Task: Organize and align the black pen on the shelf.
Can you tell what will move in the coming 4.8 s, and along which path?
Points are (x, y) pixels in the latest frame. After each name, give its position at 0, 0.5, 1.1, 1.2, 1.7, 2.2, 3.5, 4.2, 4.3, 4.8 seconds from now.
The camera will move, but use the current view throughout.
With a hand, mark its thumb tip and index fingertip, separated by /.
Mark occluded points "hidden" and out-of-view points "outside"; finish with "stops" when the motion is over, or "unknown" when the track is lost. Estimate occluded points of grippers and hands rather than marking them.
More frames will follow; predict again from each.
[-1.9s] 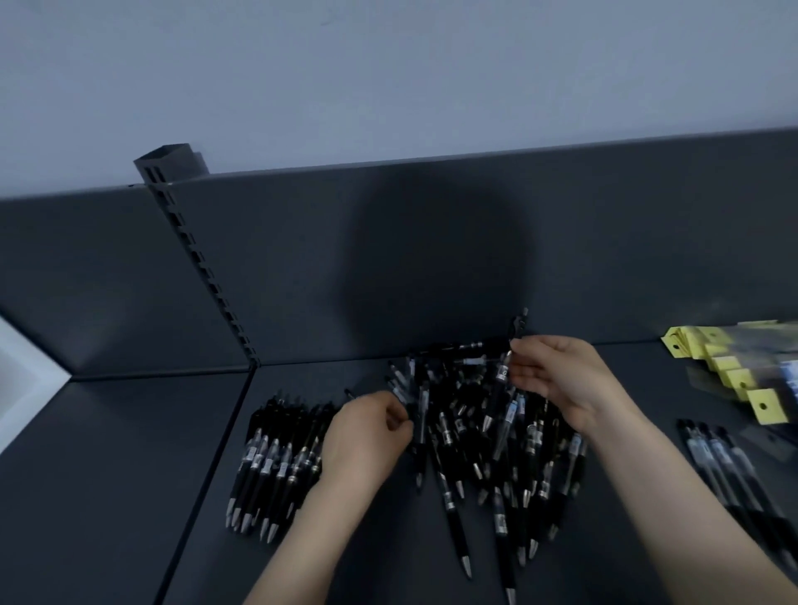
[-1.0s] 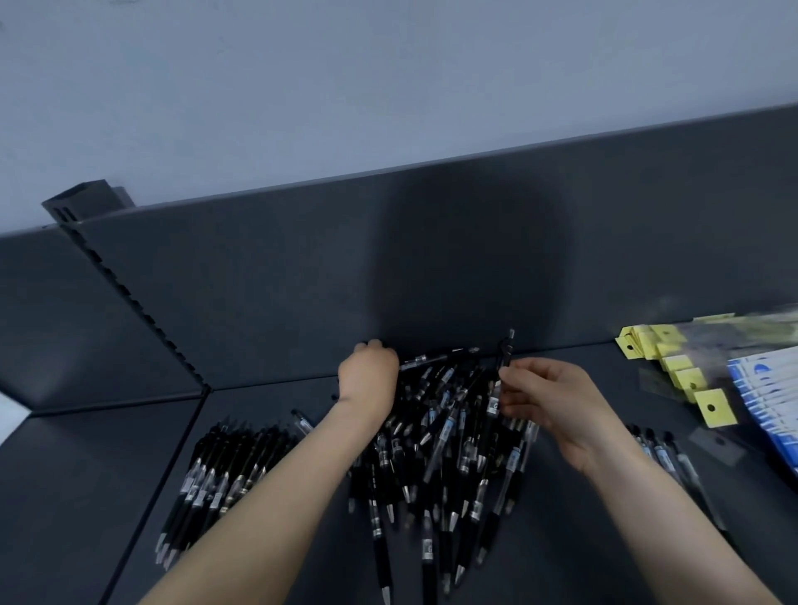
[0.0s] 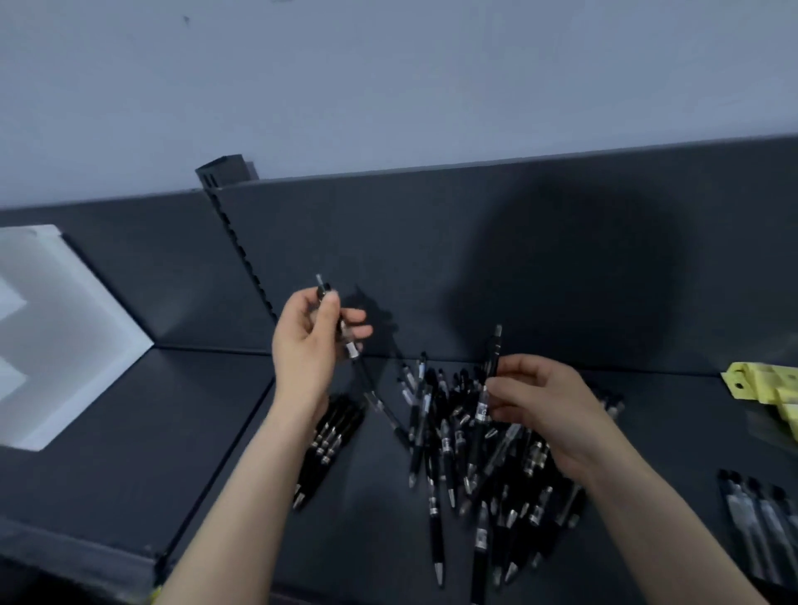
black pen with silver band: (484, 405) (336, 453) (304, 447) (303, 447) hidden hidden hidden hidden hidden hidden
black pen with silver band: (349, 343) (218, 435) (252, 439) (252, 439) hidden hidden hidden hidden hidden hidden
clear pen with black grip: hidden hidden hidden hidden hidden (418, 385) outside (794, 570) (790, 568) hidden
clear pen with black grip: hidden hidden hidden hidden hidden hidden (656, 534) (713, 547) (708, 545) (697, 543)
left hand: (329, 295)/(336, 297) (218, 402)/(235, 380) (251, 413)/(257, 391) (251, 415)/(257, 393) (254, 407)/(262, 380) (355, 398)/(367, 377) (666, 565)/(661, 508) (739, 579)/(729, 546) (740, 580)/(725, 547) (641, 525)/(614, 469)
right hand: (483, 384)/(482, 373) (331, 429)/(334, 422) (309, 430)/(309, 416) (308, 430)/(309, 417) (387, 414)/(377, 403) (422, 386)/(420, 362) outside outside/(758, 510) outside/(759, 509) (736, 514)/(706, 473)

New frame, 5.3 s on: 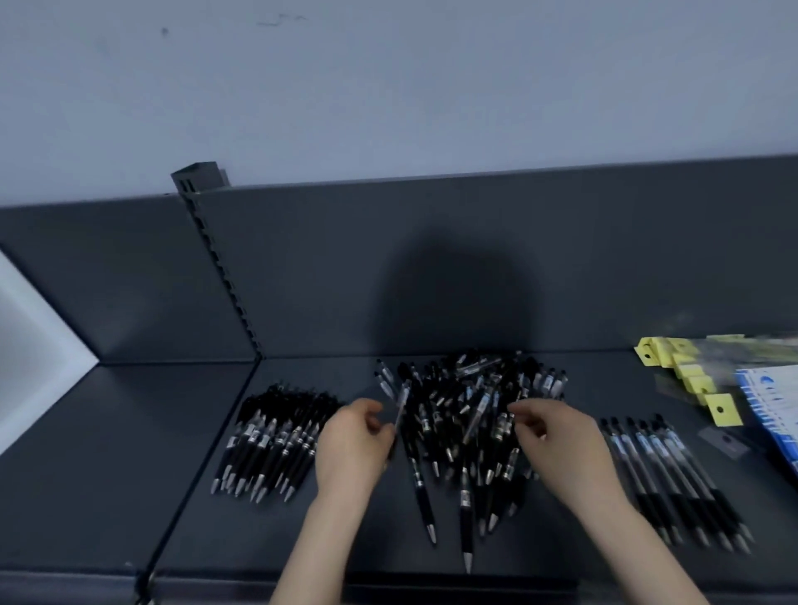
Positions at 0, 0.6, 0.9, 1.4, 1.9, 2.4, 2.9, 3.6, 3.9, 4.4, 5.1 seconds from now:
clear pen with black grip: (399, 415) (339, 401) (294, 414) (331, 416) (561, 460) (619, 477) (625, 480) hidden hidden hidden hidden
clear pen with black grip: hidden (389, 397) (389, 386) (388, 367) (639, 469) (685, 483) hidden hidden hidden hidden hidden
clear pen with black grip: hidden hidden hidden hidden hidden hidden hidden (476, 422) (466, 430) (456, 431) (520, 456)
clear pen with black grip: hidden hidden hidden hidden hidden hidden hidden hidden (540, 449) (533, 457) (573, 482)
left hand: (387, 419)/(378, 397) (339, 409)/(339, 387) (296, 422)/(296, 397) (332, 425)/(333, 399) (564, 475)/(565, 437) (634, 488)/(622, 464) (553, 450)/(551, 417) (473, 420)/(464, 419) (473, 419)/(464, 422) (461, 431)/(453, 434) (521, 451)/(525, 457)
right hand: (523, 424)/(506, 403) (400, 403)/(391, 403) (401, 394)/(389, 389) (386, 360)/(374, 343) (637, 460)/(626, 438) (672, 473)/(664, 449) (645, 467)/(633, 441) (562, 446)/(553, 440) (546, 428)/(560, 448) (529, 442)/(549, 460) (571, 471)/(566, 465)

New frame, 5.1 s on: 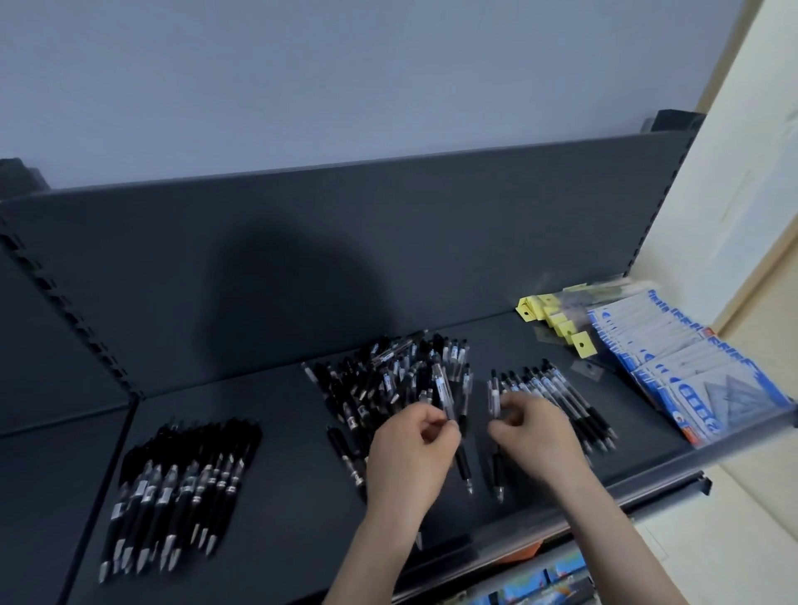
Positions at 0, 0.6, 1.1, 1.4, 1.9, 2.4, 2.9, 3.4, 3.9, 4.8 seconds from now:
clear pen with black grip: (453, 425) (554, 404) (555, 412) hidden hidden hidden hidden hidden hidden hidden
clear pen with black grip: (496, 435) (583, 405) (578, 410) hidden hidden hidden hidden hidden hidden hidden
clear pen with black grip: (464, 405) (464, 405) (464, 405) (464, 405) (465, 403) (480, 406) (526, 407) (588, 396) (585, 407) hidden
clear pen with black grip: hidden hidden hidden hidden hidden hidden hidden (502, 375) (524, 419) (518, 421)
left hand: (452, 421)/(457, 426) (549, 392)/(542, 392) (551, 400)/(542, 394) (509, 416)/(503, 408) (395, 420)/(397, 411) (406, 407)/(408, 400) (458, 363)/(457, 361) (508, 371)/(497, 378) (542, 405)/(536, 418) (382, 433)/(385, 439)
right hand: (493, 426)/(488, 422) (581, 396)/(569, 383) (577, 394)/(559, 378) (521, 399)/(508, 381) (463, 415)/(470, 396) (478, 420)/(486, 421) (527, 429)/(528, 421) (593, 412)/(588, 397) (594, 409)/(588, 404) (469, 424)/(459, 410)

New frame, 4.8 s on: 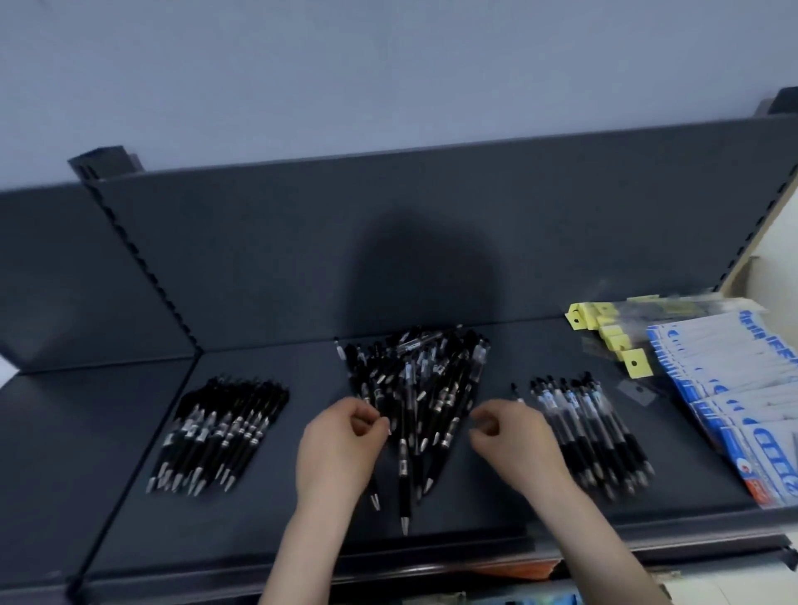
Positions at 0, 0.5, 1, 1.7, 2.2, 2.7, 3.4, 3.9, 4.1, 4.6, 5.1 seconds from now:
black pen with silver band: (361, 456) (357, 457) (335, 441) (159, 424) (184, 430) hidden hidden hidden hidden hidden hidden
black pen with silver band: hidden (442, 438) (415, 430) (242, 436) (241, 435) hidden hidden hidden hidden hidden hidden
black pen with silver band: hidden hidden hidden hidden hidden hidden (362, 398) (341, 397) (284, 406) (142, 442) (172, 437)
black pen with silver band: (404, 472) (404, 472) (404, 472) (404, 472) (404, 472) (404, 472) (407, 470) (383, 438) (323, 444) (243, 441) (216, 429)
left hand: (382, 417)/(382, 423) (361, 442)/(348, 451) (339, 440)/(331, 451) (163, 425)/(156, 431) (191, 419)/(186, 417) (324, 412)/(318, 409) (370, 396)/(363, 415) (343, 397)/(340, 403) (288, 405)/(286, 411) (144, 437)/(141, 444) (171, 423)/(171, 419)
right hand: (474, 426)/(468, 409) (447, 422)/(458, 446) (419, 407)/(417, 411) (243, 421)/(245, 423) (257, 434)/(251, 429) (403, 447)/(404, 437) (395, 457)/(408, 455) (378, 435)/(381, 438) (315, 442)/(319, 444) (236, 441)/(238, 444) (211, 422)/(215, 419)

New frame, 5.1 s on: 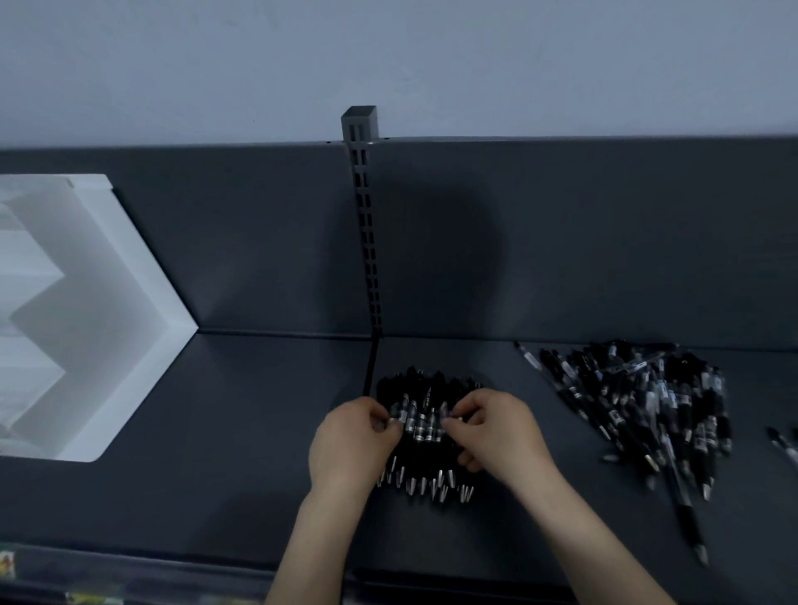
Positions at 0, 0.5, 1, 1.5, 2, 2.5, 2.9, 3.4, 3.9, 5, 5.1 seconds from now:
black pen with silver band: (445, 428) (467, 437) hidden hidden hidden hidden hidden hidden hidden hidden hidden
black pen with silver band: hidden hidden hidden (613, 411) (597, 417) (669, 429) (753, 451) (748, 456) (617, 434) (418, 425) (419, 424)
clear pen with black grip: hidden hidden hidden hidden (683, 438) (792, 462) outside hidden hidden hidden hidden
left hand: (397, 414)/(389, 408) (399, 405)/(385, 389) (549, 408)/(536, 395) (635, 424)/(606, 402) (602, 425)/(598, 404) (675, 436)/(667, 408) (758, 464)/(754, 434) (760, 473)/(743, 441) (629, 453)/(613, 421) (427, 418)/(423, 407) (430, 415)/(426, 402)
right hand: (447, 421)/(452, 419) (470, 427)/(473, 424) (646, 421)/(651, 417) (649, 422)/(650, 423) (689, 459)/(684, 450) outside/(790, 464) outside outside (717, 412)/(705, 412) (571, 385)/(561, 381) (569, 382)/(558, 377)

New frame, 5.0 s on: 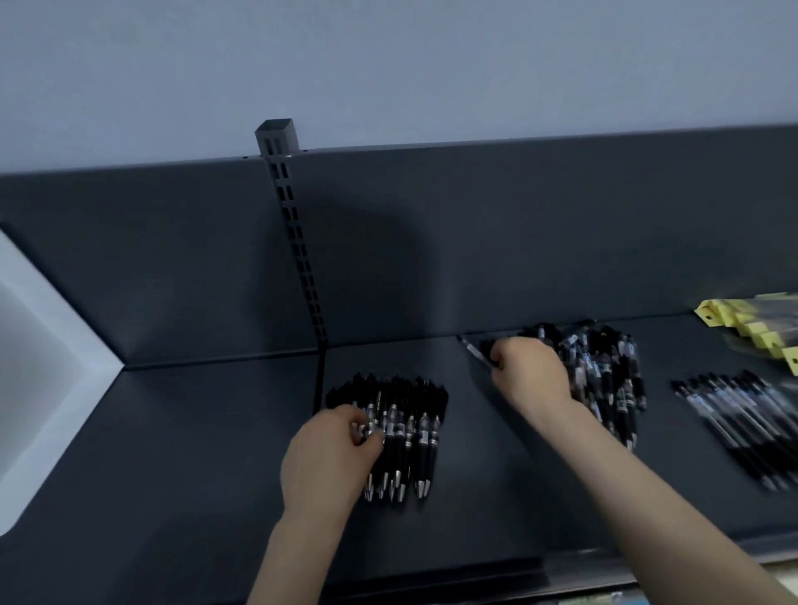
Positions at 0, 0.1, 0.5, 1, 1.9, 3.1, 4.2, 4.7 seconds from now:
clear pen with black grip: (489, 363) (487, 362) (512, 360) (643, 399) outside hidden hidden hidden
black pen with silver band: hidden hidden hidden hidden hidden hidden (533, 388) (424, 430)
black pen with silver band: hidden hidden hidden hidden hidden (633, 401) (565, 392) (469, 434)
left hand: (378, 421)/(373, 411) (380, 418)/(376, 406) (446, 404)/(442, 393) (543, 348)/(544, 346) (725, 432)/(716, 412) (608, 372)/(603, 378) (535, 398)/(534, 389) (424, 438)/(421, 419)
right hand: (509, 368)/(501, 366) (507, 367)/(498, 363) (524, 364)/(512, 357) (658, 404)/(648, 387) outside/(797, 421) (641, 412)/(638, 409) (567, 421)/(567, 391) (473, 456)/(462, 431)

